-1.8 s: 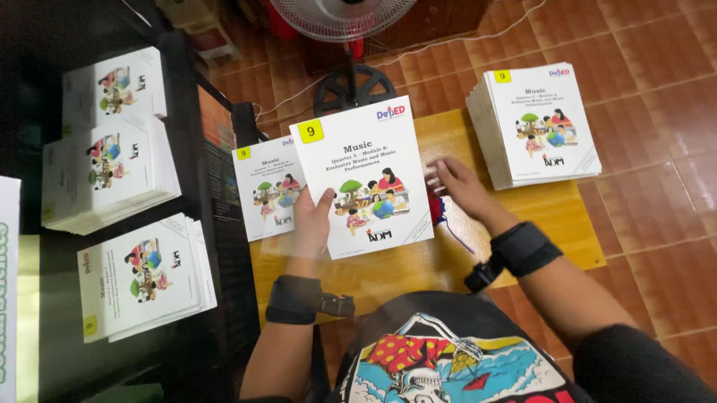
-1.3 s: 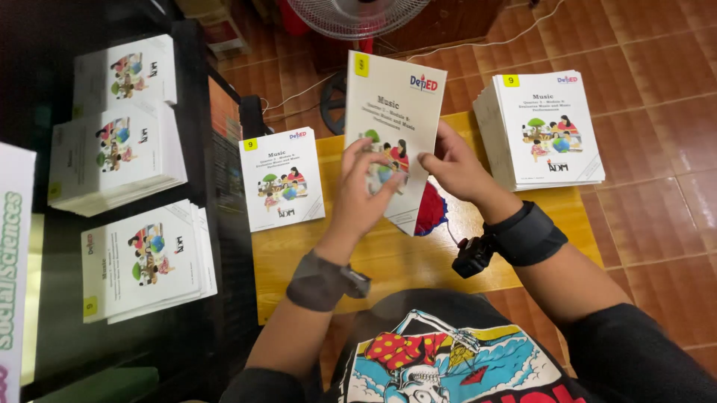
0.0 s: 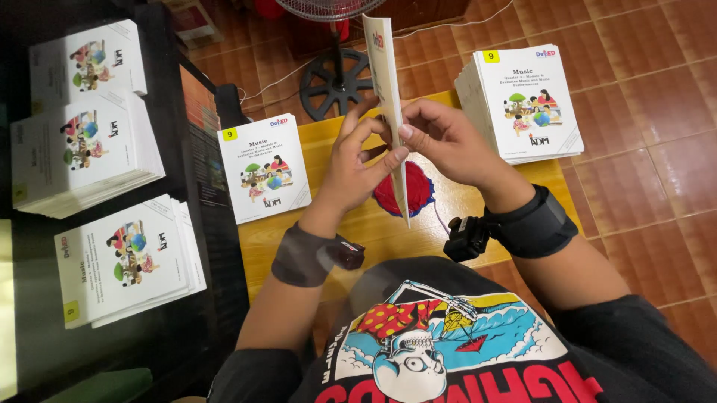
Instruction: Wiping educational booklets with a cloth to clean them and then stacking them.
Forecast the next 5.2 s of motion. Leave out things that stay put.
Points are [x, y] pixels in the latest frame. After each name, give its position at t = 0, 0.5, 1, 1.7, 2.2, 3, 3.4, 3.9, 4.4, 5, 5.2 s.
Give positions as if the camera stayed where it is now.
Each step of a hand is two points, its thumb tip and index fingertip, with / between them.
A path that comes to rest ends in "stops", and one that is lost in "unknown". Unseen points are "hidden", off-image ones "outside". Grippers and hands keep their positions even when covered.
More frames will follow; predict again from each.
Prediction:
white Music booklet: [390, 118] [386, 118] [387, 119] [385, 121] [390, 119] [391, 137] [386, 136] [379, 144] [377, 148] stops
left hand: [406, 151]/[387, 141] [401, 150]/[388, 141] [400, 150]/[385, 141] [384, 148]/[382, 134] [284, 160]/[293, 157] [258, 164]/[269, 163] [259, 172]/[270, 169] [263, 178]/[275, 173] [261, 183]/[272, 178] stops
right hand: [405, 131]/[396, 127] [404, 132]/[394, 128] [404, 131]/[393, 129] [403, 129]/[392, 128] [526, 95]/[519, 105] [547, 117]/[538, 128] [545, 122]/[536, 129] [527, 122]/[522, 132] [527, 130]/[520, 139] [521, 130]/[515, 139] [515, 131]/[509, 138]

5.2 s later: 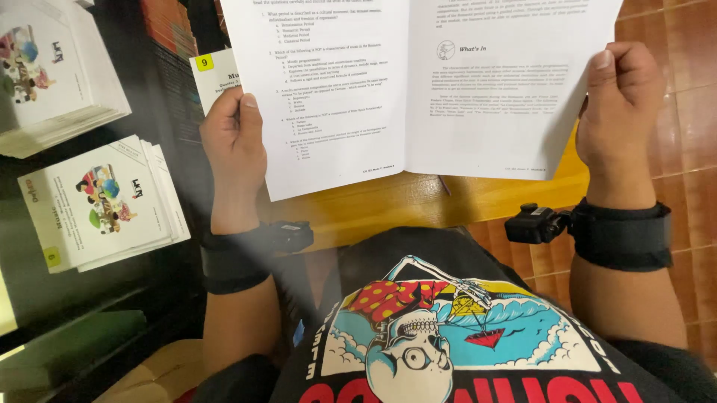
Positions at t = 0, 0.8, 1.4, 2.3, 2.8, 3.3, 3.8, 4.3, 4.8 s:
white Music booklet: [407, 65] [424, 59] [491, 86] [588, 36] [614, 51] [583, 56] stops
white Music booklet: [215, 78] [215, 78] [215, 78] [215, 78] [215, 78] [254, 81] [195, 110] [234, 93] [262, 74]
left hand: [249, 99]/[262, 94] [275, 93]/[289, 89] [487, 110]/[493, 94] [539, 58]/[529, 23] [557, 84]/[543, 48] [323, 113]/[299, 90] [303, 172]/[270, 145] [317, 181]/[317, 146] [334, 176]/[336, 150]
right hand: [600, 61]/[585, 70] [618, 52]/[602, 70] [493, 104]/[498, 80] [640, 42]/[661, 23] [623, 34]/outside [631, 35]/[643, 17] [346, 126]/[360, 113] [373, 127]/[385, 132] [415, 165]/[412, 151]

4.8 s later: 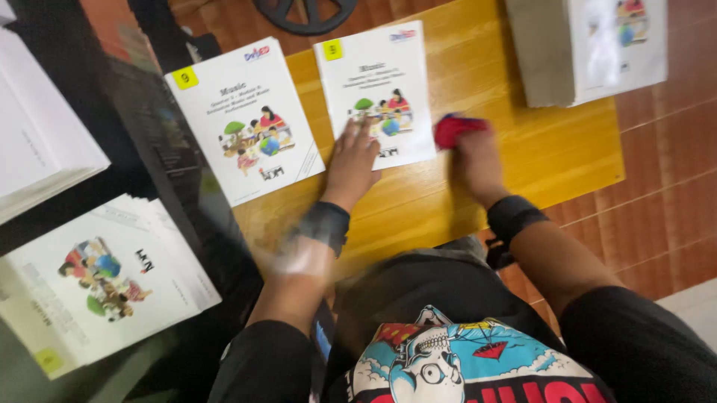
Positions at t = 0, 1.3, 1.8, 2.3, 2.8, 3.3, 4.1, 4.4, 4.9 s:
white Music booklet: [375, 96] [393, 104] [393, 103] [394, 104] [397, 104] [400, 104] stops
red cloth with blue trim: [460, 132] [379, 50] [416, 95] [416, 157] [367, 54] [383, 106] [431, 64] [405, 166] [396, 147]
left hand: [376, 173]/[376, 145] [376, 155]/[374, 127] [382, 164]/[375, 127] [378, 158]/[376, 127] [379, 160]/[377, 125] [391, 161]/[371, 103] [356, 144]/[367, 92] [359, 151]/[368, 93] [354, 132]/[368, 92]
right hand: [460, 150]/[457, 137] [373, 80]/[365, 50] [420, 113]/[415, 88] [424, 179]/[412, 156] [365, 83]/[347, 55] [380, 145]/[362, 130] [418, 87]/[410, 59] [414, 186]/[391, 173] [392, 174]/[373, 158]

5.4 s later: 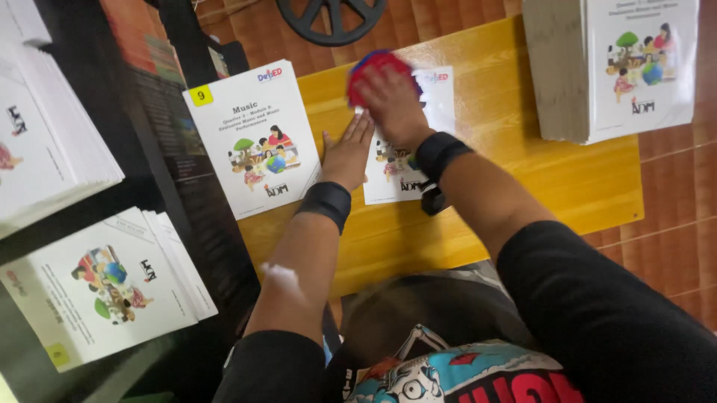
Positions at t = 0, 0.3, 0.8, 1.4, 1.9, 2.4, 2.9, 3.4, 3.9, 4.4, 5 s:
white Music booklet: [407, 134] [405, 134] [405, 136] [401, 135] [400, 135] [403, 137] [408, 139] [418, 137] [435, 91] [428, 113] [424, 113]
red cloth with blue trim: [381, 81] [437, 82] [438, 90] [433, 130] [438, 85] [461, 88] [436, 170] [441, 138] [466, 135] [483, 125] [465, 138]
left hand: [362, 180]/[371, 121] [360, 177]/[368, 121] [361, 174]/[371, 120] [357, 175]/[366, 121] [356, 178]/[367, 121] [359, 181]/[370, 122] [362, 175]/[373, 133] [375, 148]/[367, 144] [413, 129]/[419, 130] [389, 172]/[393, 174] [411, 190]/[403, 146]
right hand: [370, 112]/[359, 85] [417, 102]/[418, 71] [420, 117]/[413, 89] [421, 149]/[410, 136] [417, 107]/[418, 82] [436, 116]/[435, 89] [422, 200]/[410, 180] [426, 152]/[424, 127] [467, 163]/[468, 112] [473, 139]/[486, 109] [452, 164]/[460, 131]

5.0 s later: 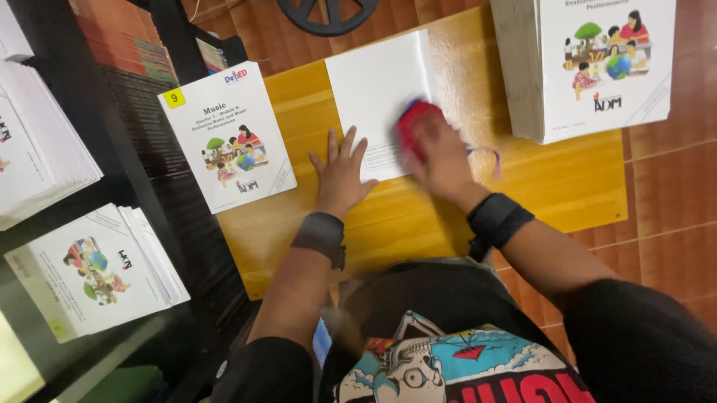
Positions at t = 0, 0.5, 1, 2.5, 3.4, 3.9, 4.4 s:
red cloth with blue trim: [420, 131] [349, 81] [390, 92] [409, 153] [364, 69] [394, 149] [429, 60]
right hand: [410, 157]/[413, 124] [352, 106]/[337, 79] [388, 127]/[374, 110] [417, 182]/[397, 167] [365, 108]/[351, 90] [390, 178]/[377, 154] [416, 91]/[417, 59]

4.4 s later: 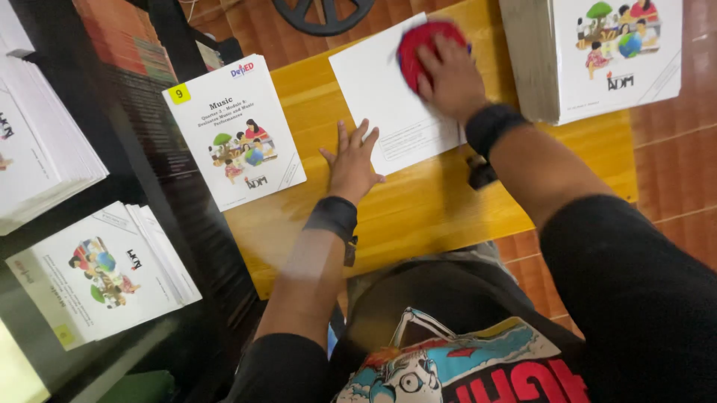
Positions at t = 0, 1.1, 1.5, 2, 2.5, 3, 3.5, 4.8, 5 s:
white Music booklet: [398, 95] [392, 96] [393, 95] [395, 94] [389, 93] [393, 96] [383, 63] [318, 238] [324, 240]
red cloth with blue trim: [431, 56] [387, 70] [451, 118] [388, 52] [409, 54] [432, 67] [442, 120] [270, 229] [276, 228]
left hand: [382, 182]/[376, 130] [383, 182]/[377, 131] [383, 180]/[376, 130] [383, 180]/[378, 128] [385, 182]/[378, 131] [390, 186]/[377, 130] [433, 150]/[397, 76] [273, 224]/[270, 198] [282, 225]/[280, 204]
right hand: [419, 87]/[419, 56] [378, 103]/[369, 71] [430, 149]/[431, 120] [381, 79]/[377, 45] [400, 47]/[427, 15] [424, 47]/[427, 35] [431, 108]/[440, 85] [251, 218]/[283, 200] [272, 213]/[296, 202]

